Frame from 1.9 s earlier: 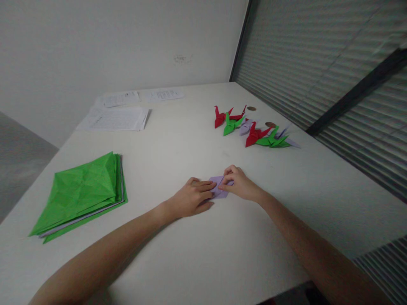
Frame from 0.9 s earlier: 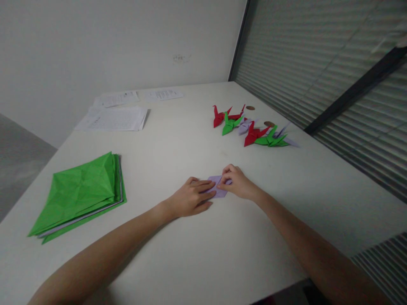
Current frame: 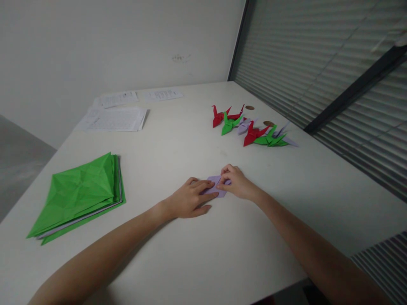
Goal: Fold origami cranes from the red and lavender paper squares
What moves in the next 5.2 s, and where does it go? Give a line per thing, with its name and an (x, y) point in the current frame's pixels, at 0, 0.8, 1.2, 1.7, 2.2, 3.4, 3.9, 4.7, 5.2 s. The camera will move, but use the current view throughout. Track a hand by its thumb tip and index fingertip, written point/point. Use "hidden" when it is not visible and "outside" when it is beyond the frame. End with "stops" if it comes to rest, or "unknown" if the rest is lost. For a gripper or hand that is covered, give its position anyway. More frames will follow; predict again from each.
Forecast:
partly folded lavender paper: (216, 187) (216, 187) (216, 186) (214, 185) (209, 183) (201, 186) (208, 182) stops
left hand: (210, 208)/(219, 195) (210, 208)/(218, 196) (210, 208)/(218, 195) (208, 198)/(215, 192) (209, 196)/(211, 187) (200, 184)/(197, 164) (210, 195)/(209, 189) (207, 193)/(206, 195) (206, 193)/(208, 194)
right hand: (216, 186)/(219, 187) (217, 185)/(230, 181) (222, 185)/(230, 179) (218, 195)/(215, 189) (213, 186)/(211, 188) (210, 188)/(217, 161) (212, 194)/(208, 190) (209, 189)/(207, 191) (211, 183)/(210, 187)

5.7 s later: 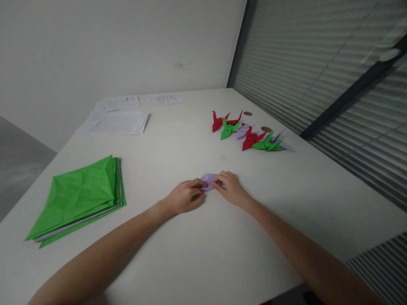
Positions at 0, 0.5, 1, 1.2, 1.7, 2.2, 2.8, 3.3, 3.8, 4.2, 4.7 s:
left hand: (204, 197)/(205, 201) (204, 196)/(202, 201) (203, 195)/(204, 199) (203, 194)/(207, 196) (205, 198)/(207, 196) (207, 197)/(211, 196) (208, 200)/(214, 189) (211, 200)/(206, 187) (204, 195)/(208, 190) (203, 191)/(204, 192) (205, 198)/(206, 198)
right hand: (211, 182)/(213, 186) (212, 183)/(215, 186) (212, 183)/(216, 185) (212, 183)/(216, 185) (212, 183)/(215, 184) (211, 182)/(217, 184) (220, 182)/(210, 179) (215, 192)/(206, 189) (210, 194)/(204, 191) (207, 193)/(203, 192) (209, 188)/(210, 191)

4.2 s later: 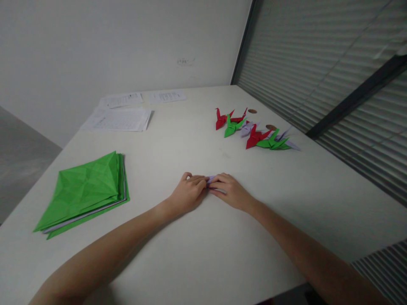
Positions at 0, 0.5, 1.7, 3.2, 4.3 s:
left hand: (206, 188)/(207, 189) (207, 195)/(208, 196) (204, 192)/(204, 194) (203, 192)/(202, 196) (206, 194)/(214, 192)
right hand: (210, 191)/(206, 190) (212, 186)/(213, 189) (215, 184)/(217, 186) stops

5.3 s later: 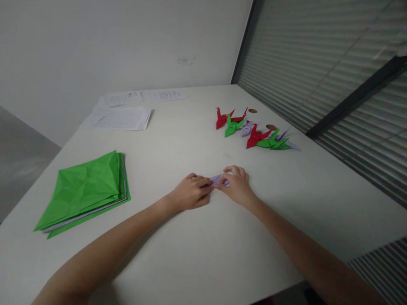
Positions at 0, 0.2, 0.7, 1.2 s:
right hand: (215, 183)/(221, 185) (216, 183)/(222, 185) (224, 180)/(231, 179) (218, 189)/(216, 191)

